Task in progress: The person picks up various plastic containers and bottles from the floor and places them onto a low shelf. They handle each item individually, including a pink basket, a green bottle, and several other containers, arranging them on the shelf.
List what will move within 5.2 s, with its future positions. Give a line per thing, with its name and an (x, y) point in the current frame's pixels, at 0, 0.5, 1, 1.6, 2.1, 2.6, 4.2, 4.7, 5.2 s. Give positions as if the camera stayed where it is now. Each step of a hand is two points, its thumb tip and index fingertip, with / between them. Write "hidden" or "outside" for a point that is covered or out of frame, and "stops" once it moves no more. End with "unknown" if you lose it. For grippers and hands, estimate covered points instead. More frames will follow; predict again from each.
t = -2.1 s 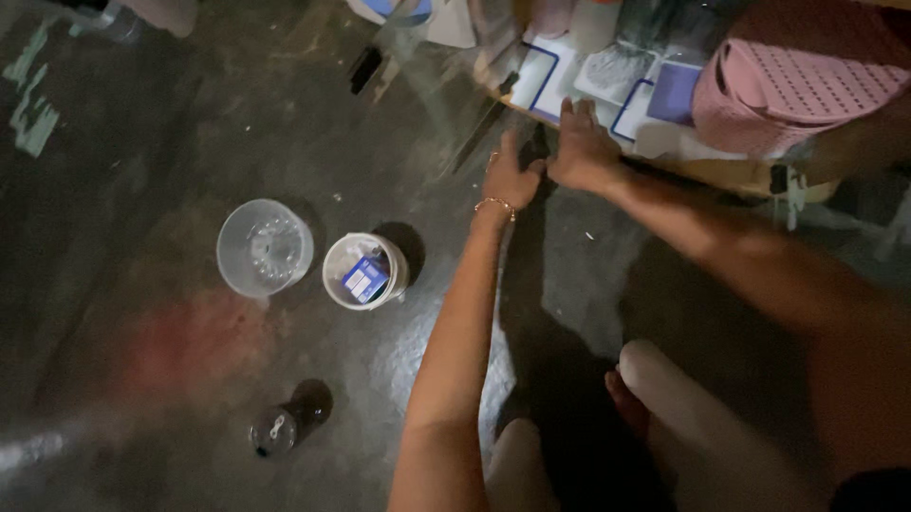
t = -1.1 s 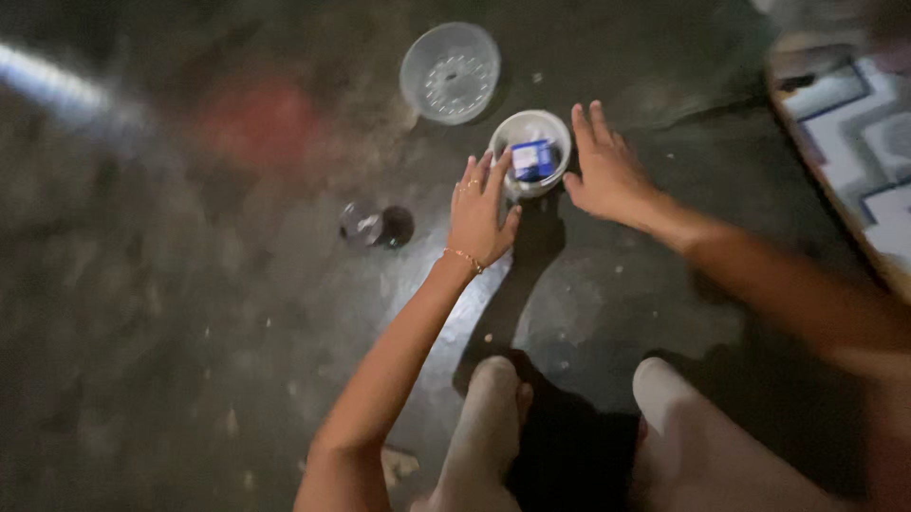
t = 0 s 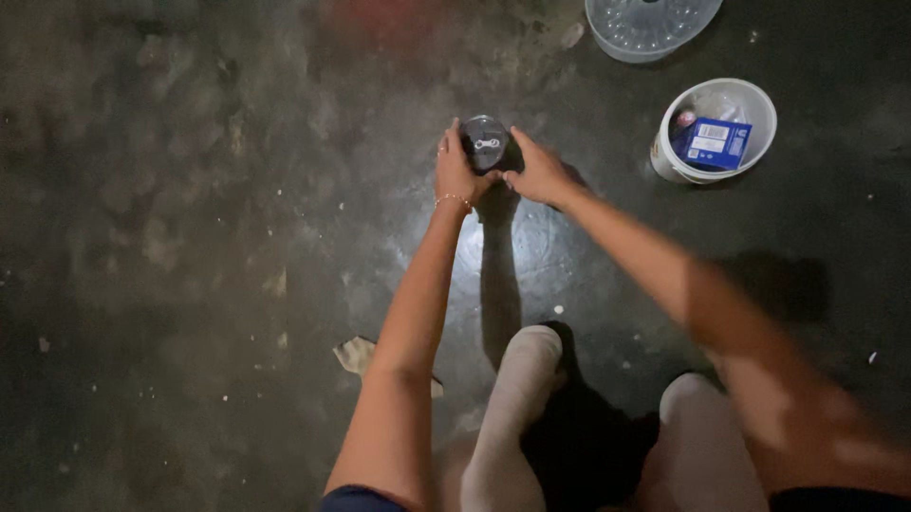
dark lidded bottle: (484, 144) (478, 146) (530, 105) (855, 225) outside outside hidden hidden hidden
left hand: (499, 177)/(450, 117) (496, 165)/(465, 118) (555, 144)/(529, 62) (869, 294)/outside outside outside outside outside outside
right hand: (509, 179)/(518, 131) (504, 170)/(506, 125) (551, 154)/(573, 72) (833, 283)/outside outside outside unknown

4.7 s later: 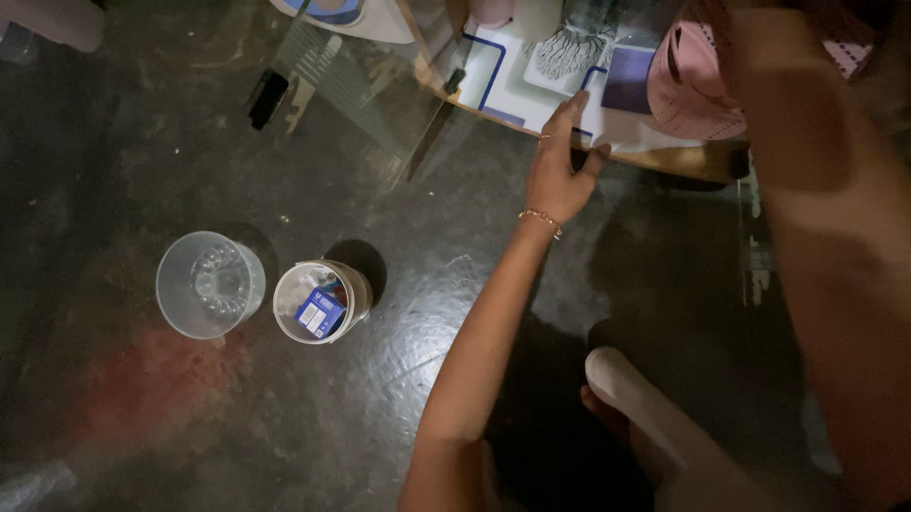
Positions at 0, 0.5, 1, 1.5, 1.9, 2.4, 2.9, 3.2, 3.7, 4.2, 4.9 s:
small white bucket holding a blue box: (320, 302) (320, 302) (320, 302) (320, 302) (320, 302) (326, 293) (352, 289) (389, 269) (516, 214) (657, 168) (758, 117)
left hand: (605, 147)/(578, 90) (602, 148)/(574, 91) (584, 164)/(551, 105) (444, 270)/(407, 215) (321, 318)/(275, 289) (313, 317)/(291, 305) (335, 321)/(318, 297) (369, 292)/(355, 268) (479, 229)/(466, 190) (597, 182)/(581, 136) (679, 136)/(659, 81)

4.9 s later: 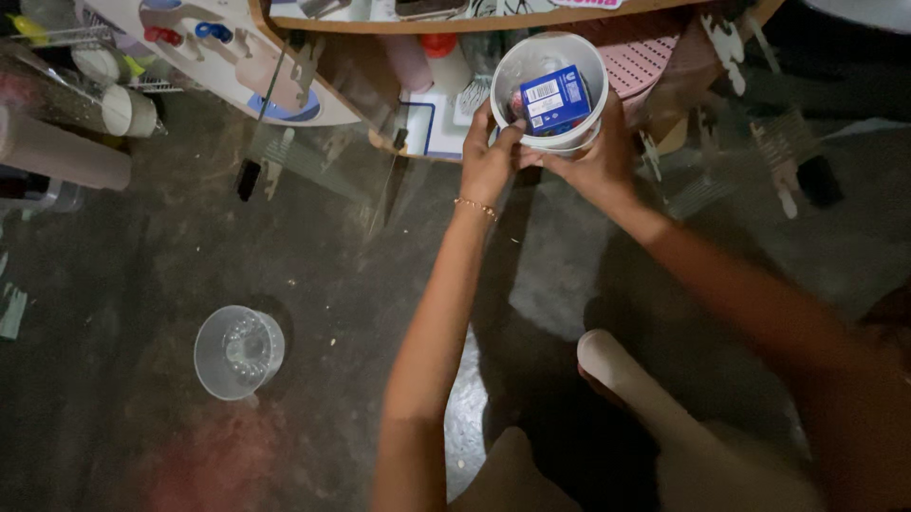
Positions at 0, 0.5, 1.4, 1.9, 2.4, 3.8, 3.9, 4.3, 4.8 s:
small white bucket holding a blue box: (549, 94) (584, 70) (649, 46) (647, 38) (651, 36) hidden hidden hidden hidden
clear round plastic container: (239, 353) (239, 353) (239, 353) (239, 353) (239, 353) (239, 353) (239, 353) (240, 339) (257, 293)
left hand: (521, 123)/(502, 91) (549, 74)/(540, 56) (609, 37)/(610, 27) (606, 45)/(606, 36) (492, 161)/(480, 125) (264, 357)/(235, 349) (266, 358)/(240, 354) (260, 363)/(242, 368) (269, 333)/(250, 330)
right hand: (534, 156)/(590, 84) (574, 117)/(633, 50) (590, 134)/(616, 71) (597, 125)/(617, 65) (517, 179)/(514, 121) (243, 332)/(219, 308) (247, 327)/(224, 303) (264, 314)/(256, 301) (302, 294)/(299, 269)

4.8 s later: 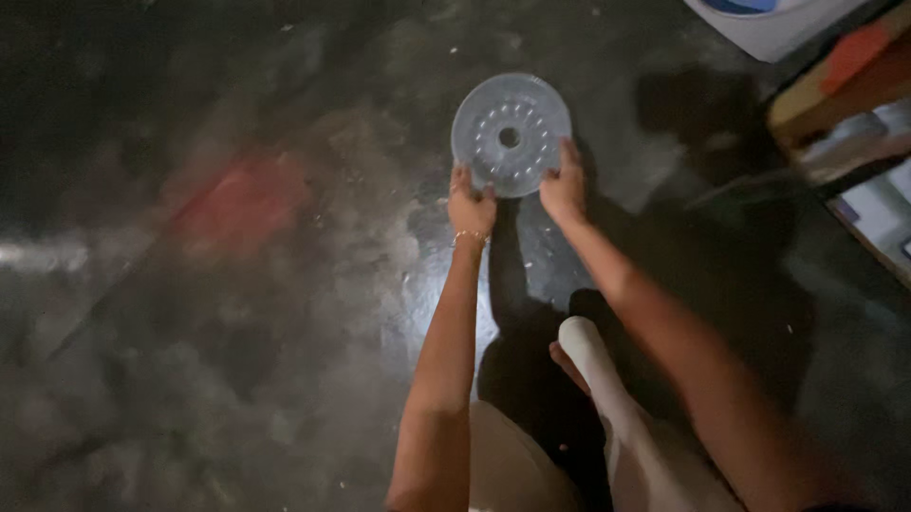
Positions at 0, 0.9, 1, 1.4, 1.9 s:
clear round plastic container: (511, 135) (650, 89) (655, 89) (654, 81) (623, 100)
left hand: (489, 187)/(466, 166) (609, 136)/(591, 103) (612, 137)/(593, 104) (582, 133)/(557, 75) (516, 54)/outside
right hand: (548, 170)/(564, 138) (646, 143)/(683, 127) (646, 142)/(682, 125) (608, 114)/(649, 79) outside

